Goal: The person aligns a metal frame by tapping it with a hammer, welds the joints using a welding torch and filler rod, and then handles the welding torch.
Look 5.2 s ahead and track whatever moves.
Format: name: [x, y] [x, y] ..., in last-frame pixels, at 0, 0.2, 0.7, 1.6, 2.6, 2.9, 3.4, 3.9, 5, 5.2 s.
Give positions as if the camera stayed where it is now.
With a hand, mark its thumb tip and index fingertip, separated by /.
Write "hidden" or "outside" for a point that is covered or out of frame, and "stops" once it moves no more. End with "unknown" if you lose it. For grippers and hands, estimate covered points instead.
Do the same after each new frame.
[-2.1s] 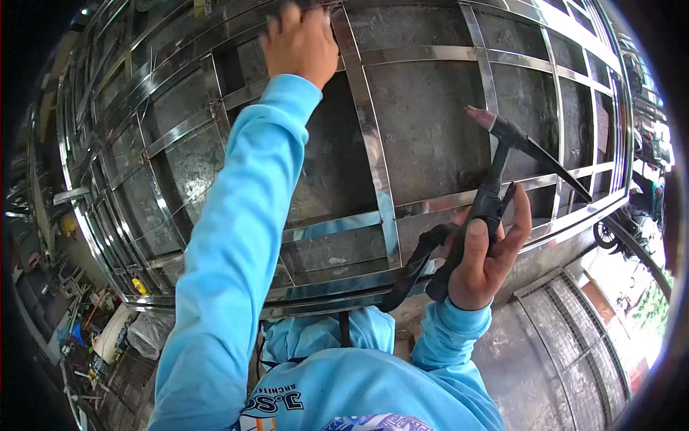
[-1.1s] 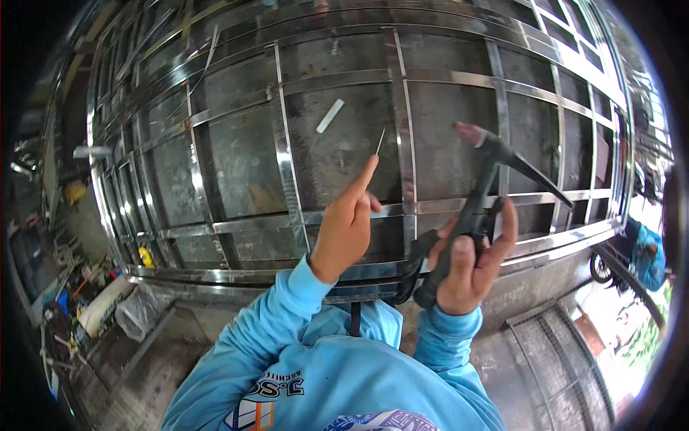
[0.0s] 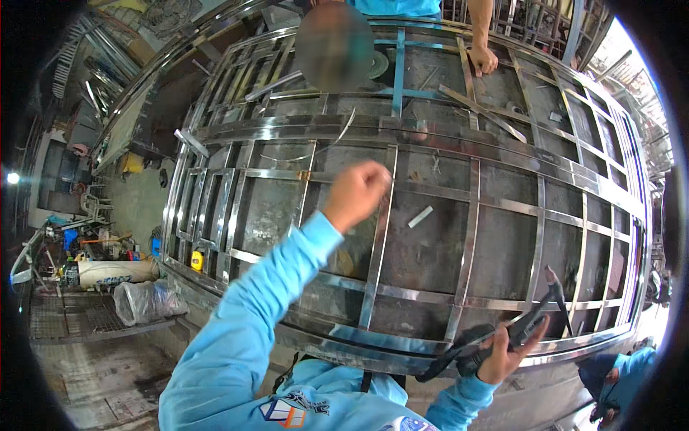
black TIG welding torch: [533, 318] [533, 324] [516, 347] [515, 333] [517, 331] [517, 331] [517, 330] [517, 327] [525, 335] [519, 342]
claw hammer with steel handle: [276, 85] [276, 85] [304, 82] [445, 194] [453, 198] [449, 198] [453, 197] [452, 202] [381, 129] [327, 104]
left hand: [387, 178]/[385, 178] [292, 95]/[288, 93] [295, 90]/[287, 81] [427, 212]/[406, 212] [432, 210]/[413, 209] [429, 215]/[408, 215] [434, 214]/[415, 212] [433, 219]/[414, 215] [356, 137]/[334, 137] [309, 110]/[293, 107]
right hand: [505, 330]/[547, 316] [499, 337]/[542, 322] [483, 348]/[534, 352] [487, 343]/[527, 329] [492, 342]/[526, 327] [493, 341]/[527, 329] [492, 339]/[527, 326] [493, 336]/[527, 324] [492, 349]/[533, 336] [486, 352]/[528, 344]

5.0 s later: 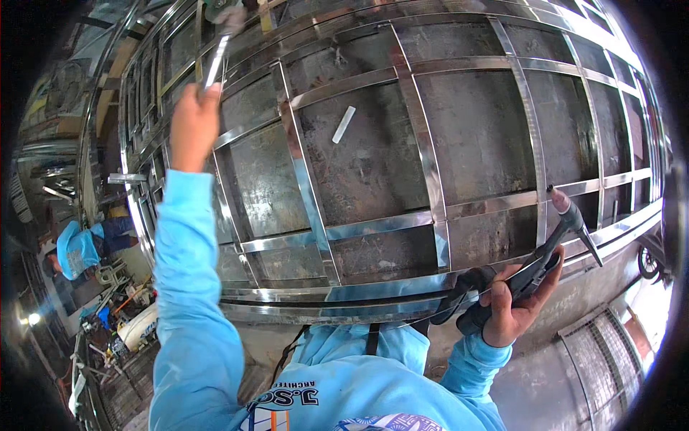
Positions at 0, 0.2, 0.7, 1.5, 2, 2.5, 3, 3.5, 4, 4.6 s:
black TIG welding torch: [547, 252] [540, 263] [539, 276] [463, 179] hidden [332, 120] [368, 128] hidden [344, 114] [335, 114]
claw hammer with steel handle: [217, 59] [190, 68] [171, 147] [171, 147] [171, 147] [171, 147] [171, 147] [171, 147] [171, 147] hidden
thin filler rod: [521, 270] [515, 278] [517, 287] [412, 244] [292, 141] [297, 122] [302, 122] stops
left hand: [216, 82]/[204, 95] [187, 83]/[176, 89] [359, 96]/[371, 73] [414, 286]/[419, 255] [300, 169]/[296, 148] [309, 155]/[304, 137] [312, 161]/[304, 137] [315, 155]/[305, 132] [320, 157]/[309, 134] [318, 162]/[304, 136]
right hand: [501, 283]/[560, 248] [492, 291]/[555, 262] [492, 300]/[553, 273] [428, 241]/[493, 157] unknown

